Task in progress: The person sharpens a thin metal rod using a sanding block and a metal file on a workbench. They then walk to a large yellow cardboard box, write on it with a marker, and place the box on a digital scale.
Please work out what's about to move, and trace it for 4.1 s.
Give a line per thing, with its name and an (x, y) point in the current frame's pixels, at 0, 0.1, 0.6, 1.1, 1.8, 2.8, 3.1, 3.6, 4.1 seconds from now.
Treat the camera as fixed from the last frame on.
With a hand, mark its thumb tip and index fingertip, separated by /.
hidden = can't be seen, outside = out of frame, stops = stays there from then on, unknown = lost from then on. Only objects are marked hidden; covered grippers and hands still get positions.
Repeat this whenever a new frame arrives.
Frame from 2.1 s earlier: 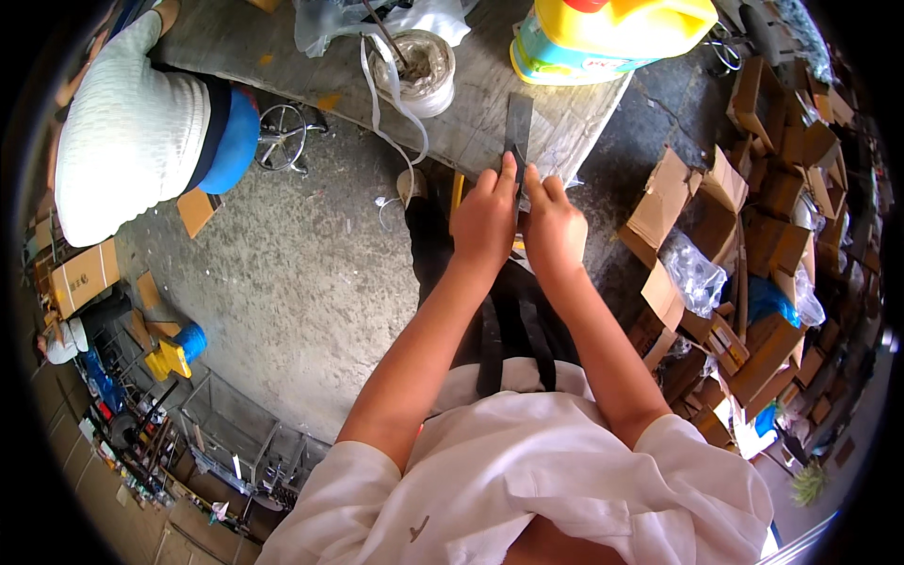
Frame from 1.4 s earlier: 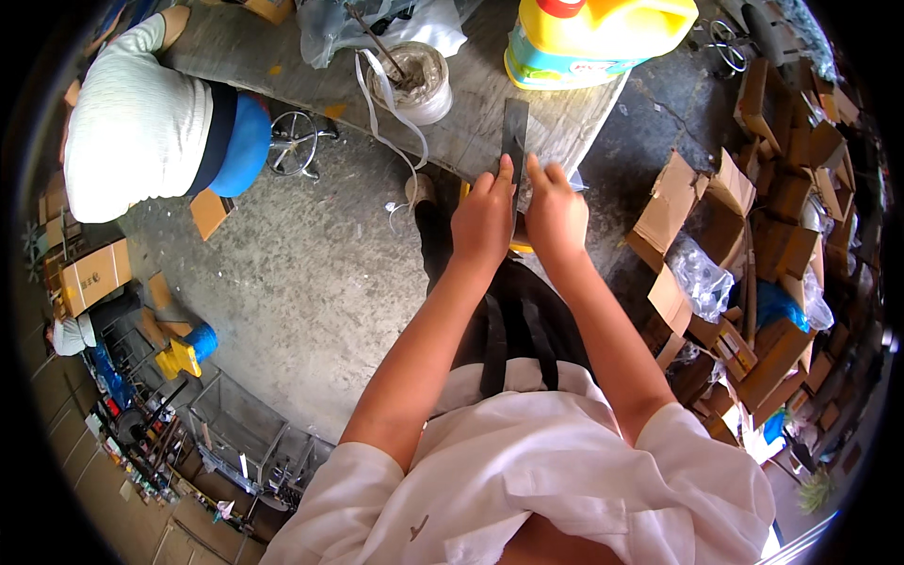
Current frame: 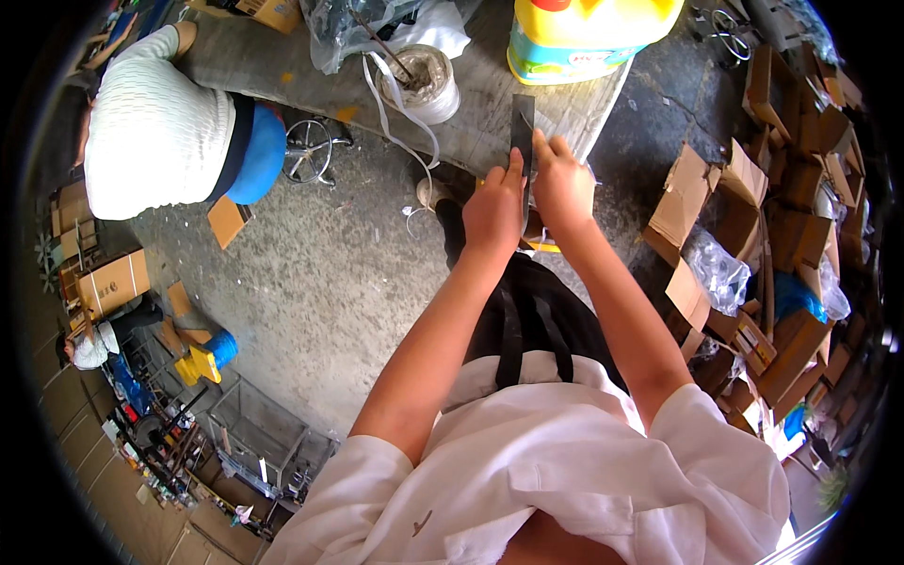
flat dark metal file: (525, 162) (523, 162) (524, 158) (522, 159) (519, 150) (523, 154) (521, 154) (521, 153) (516, 135)
thin flat-tipped metal rod: (533, 130) (527, 161) (538, 162) (528, 154) (524, 146) (530, 106) (528, 139) (525, 124) (521, 128)
right hand: (542, 178)/(542, 144) (540, 199)/(539, 164) (546, 182)/(538, 159) (541, 187)/(534, 160) (536, 180)/(532, 152) (537, 148)/(535, 117) (536, 176)/(535, 140) (535, 165)/(532, 130) (531, 160)/(528, 131)

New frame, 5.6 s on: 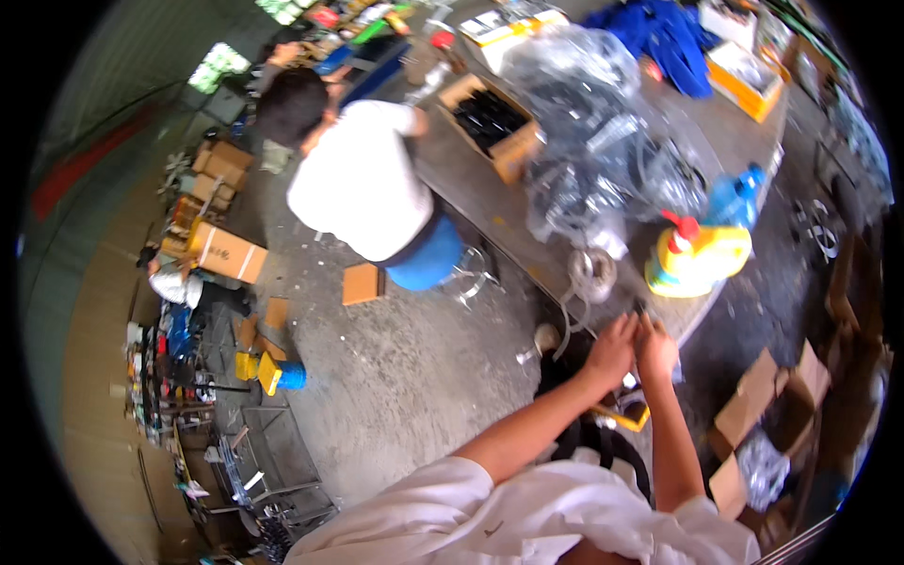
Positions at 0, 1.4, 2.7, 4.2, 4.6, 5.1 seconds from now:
flat dark metal file: (638, 314) (635, 332) (634, 339) (628, 342) stops
thin flat-tipped metal rod: hidden (644, 311) (644, 315) (692, 421) (692, 443) (696, 471)
right hand: (639, 333)/(642, 317) (642, 333)/(646, 316) (642, 335)/(646, 319) (684, 441)/(696, 420) (682, 460)/(698, 442) (687, 490)/(701, 468)

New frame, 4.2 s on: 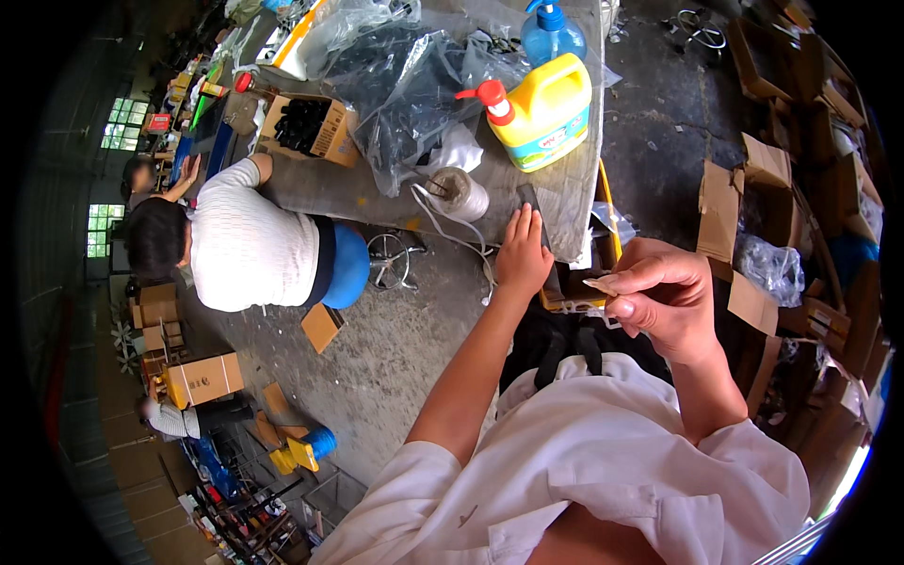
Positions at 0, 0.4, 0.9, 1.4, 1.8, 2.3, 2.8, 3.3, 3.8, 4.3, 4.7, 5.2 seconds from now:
thin flat-tipped metal rod: (603, 287) (621, 312) (640, 346) (655, 341) (583, 229) (549, 205) (553, 216) (550, 203) (553, 223) (550, 202) (550, 201) (587, 232)
right hand: (609, 315)/(607, 284) (623, 337)/(626, 307) (643, 374)/(643, 340) (660, 366)/(649, 343) (588, 248)/(583, 238) (558, 212)/(553, 210) (564, 226)/(557, 216) (561, 212)/(556, 207) (566, 236)/(560, 230) (564, 217)/(557, 210) (564, 215)/(558, 205) (605, 253)/(594, 246)

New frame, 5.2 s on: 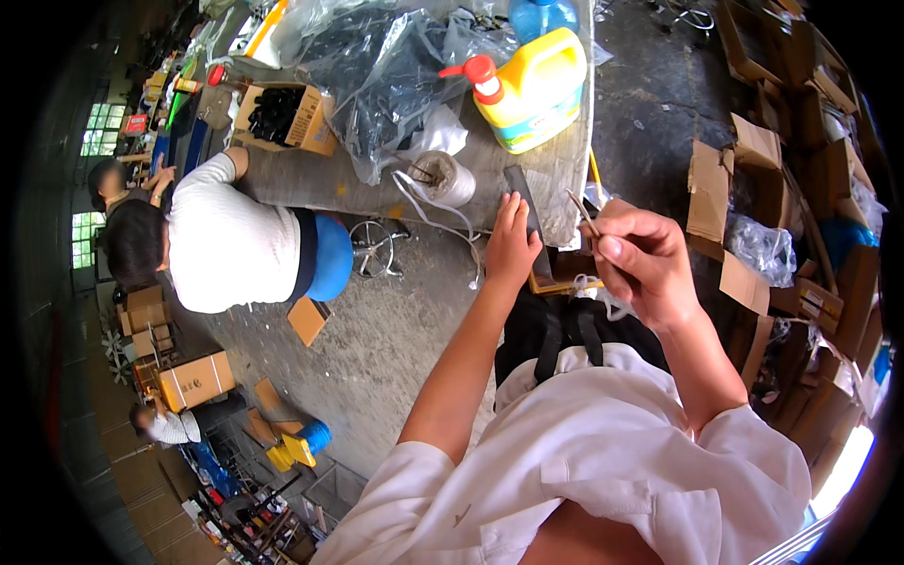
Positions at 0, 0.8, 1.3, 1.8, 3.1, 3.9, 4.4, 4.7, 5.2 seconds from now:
thin flat-tipped metal rod: (588, 220) (707, 324) (668, 299) (530, 193) (538, 199) (557, 225) (685, 317) (741, 366) (718, 357)
right hand: (607, 243)/(596, 235) (723, 354)/(699, 340) (673, 332)/(672, 304) (543, 207)/(533, 194) (551, 209)/(543, 199) (564, 235)/(560, 226) (713, 337)/(671, 325) (759, 388)/(716, 379) (743, 370)/(702, 356)

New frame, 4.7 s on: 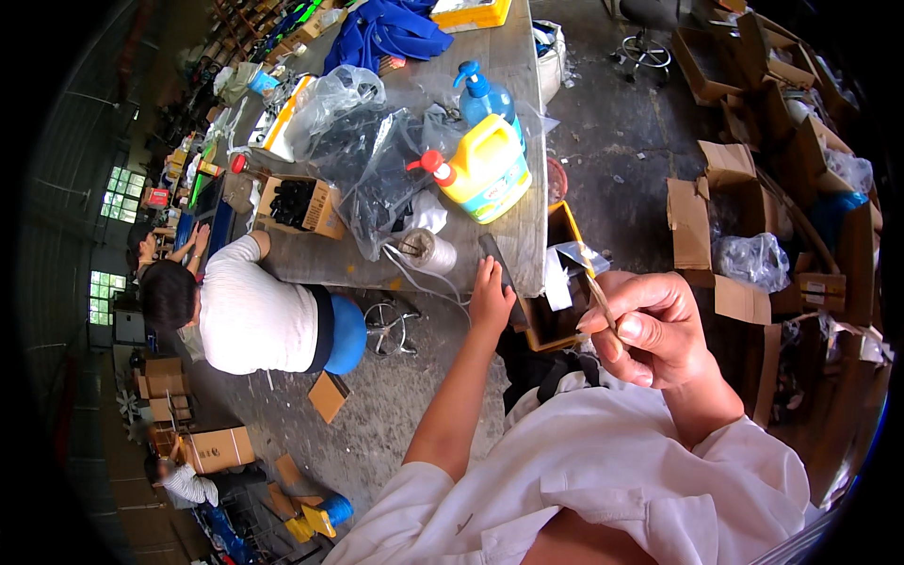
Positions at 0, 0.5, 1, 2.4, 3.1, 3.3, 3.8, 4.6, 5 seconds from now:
thin flat-tipped metal rod: (605, 309) (590, 311) (508, 249) (510, 252) (514, 264) (510, 256) (519, 275) (557, 293) (582, 320)
right hand: (632, 325)/(586, 325) (618, 317)/(577, 315) (528, 264)/(514, 249) (526, 267)/(514, 252) (531, 279)/(520, 262) (528, 273)/(514, 256) (537, 287)/(523, 269) (581, 311)/(550, 283) (605, 341)/(581, 311)

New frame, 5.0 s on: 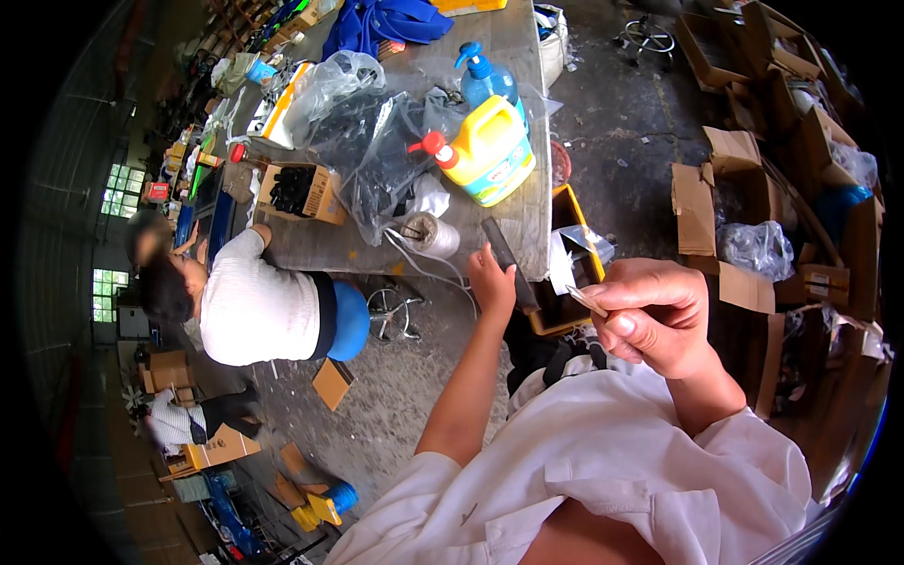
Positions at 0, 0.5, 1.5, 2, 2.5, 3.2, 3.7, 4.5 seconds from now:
thin flat-tipped metal rod: (592, 305) (595, 338) (565, 314) (511, 231) (511, 227) (509, 222) (515, 233) (612, 275)
left hand: (511, 267)/(489, 244) (510, 267)/(492, 249) (512, 268)/(505, 248) stops
right hand: (615, 328)/(590, 296) (615, 359)/(594, 334) (591, 327)/(560, 309) (531, 241)/(514, 229) (532, 244)/(516, 225) (528, 241)/(514, 222) (538, 253)/(520, 234) (636, 290)/(598, 270)

